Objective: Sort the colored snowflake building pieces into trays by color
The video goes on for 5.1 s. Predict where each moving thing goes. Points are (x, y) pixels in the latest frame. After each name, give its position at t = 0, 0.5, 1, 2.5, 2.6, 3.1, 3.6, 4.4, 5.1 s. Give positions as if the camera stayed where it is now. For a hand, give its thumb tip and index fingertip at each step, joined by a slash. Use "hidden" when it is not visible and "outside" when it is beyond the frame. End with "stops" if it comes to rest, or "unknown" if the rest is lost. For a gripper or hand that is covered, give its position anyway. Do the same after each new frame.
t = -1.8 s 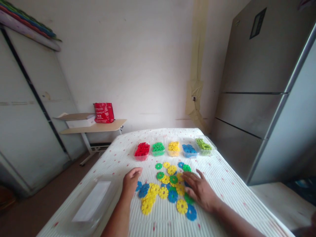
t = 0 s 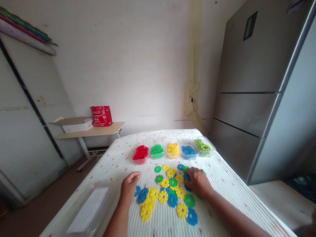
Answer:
blue snowflake piece: (187, 176) (191, 150) hidden hidden hidden hidden hidden hidden hidden
yellow snowflake piece: (171, 173) (171, 173) (171, 173) (169, 173) (168, 173) (171, 167) (170, 152) hidden hidden
right hand: (187, 181)/(185, 174) (191, 151)/(191, 146) (181, 166)/(178, 162) (168, 177)/(170, 172) (168, 177)/(169, 172) (171, 170)/(169, 164) (169, 153)/(167, 149) (160, 172)/(155, 167) (158, 181)/(156, 175)

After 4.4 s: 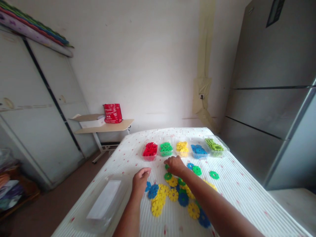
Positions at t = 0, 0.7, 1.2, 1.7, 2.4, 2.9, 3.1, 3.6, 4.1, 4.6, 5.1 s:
green snowflake piece: (167, 167) (165, 163) (163, 160) hidden hidden hidden hidden hidden hidden hidden hidden
green snowflake piece: (168, 176) (167, 175) (163, 160) hidden hidden hidden hidden hidden hidden hidden hidden
green snowflake piece: (197, 170) (197, 170) (197, 170) (197, 170) (197, 170) (196, 170) (196, 170) (196, 171) (174, 143) hidden hidden
right hand: (169, 169)/(165, 164) (168, 178)/(166, 172) (165, 163)/(163, 158) (170, 146)/(169, 145) (204, 166)/(201, 162) (198, 173)/(195, 168) (199, 173)/(195, 166) (198, 174)/(195, 170) (174, 146)/(172, 140) (182, 152)/(177, 151) (194, 176)/(188, 171)

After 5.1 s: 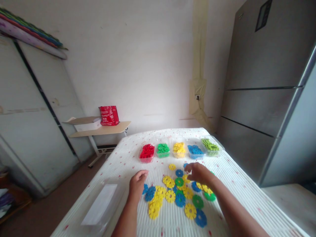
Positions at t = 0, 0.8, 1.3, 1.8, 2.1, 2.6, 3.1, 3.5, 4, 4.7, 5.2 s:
yellow snowflake piece: (172, 167) (171, 164) (173, 150) hidden hidden hidden hidden hidden hidden hidden hidden
blue snowflake piece: (186, 166) (186, 166) (186, 166) (186, 166) (187, 166) (180, 167) (186, 161) (190, 156) (196, 150) hidden hidden
blue snowflake piece: (179, 173) (179, 173) (179, 173) (179, 173) (179, 173) (179, 173) (179, 173) (180, 173) (196, 150) hidden hidden
right hand: (191, 176)/(185, 172) (172, 167)/(170, 162) (173, 153)/(172, 149) (192, 162)/(187, 161) (187, 169)/(185, 164) (181, 171)/(179, 167) (181, 176)/(179, 172) (182, 177)/(180, 173) (195, 150)/(193, 144) (210, 188)/(202, 180) (205, 187)/(198, 181)

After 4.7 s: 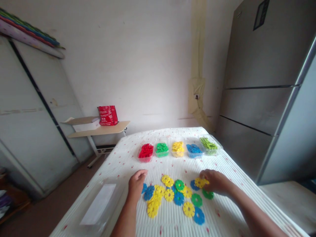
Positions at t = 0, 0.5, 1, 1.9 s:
bunch of yellow snowflake pieces: (201, 182) (200, 181) (186, 156) hidden
right hand: (209, 187)/(201, 179) (203, 186)/(197, 180) (186, 159)/(184, 154) (189, 230)/(182, 192)

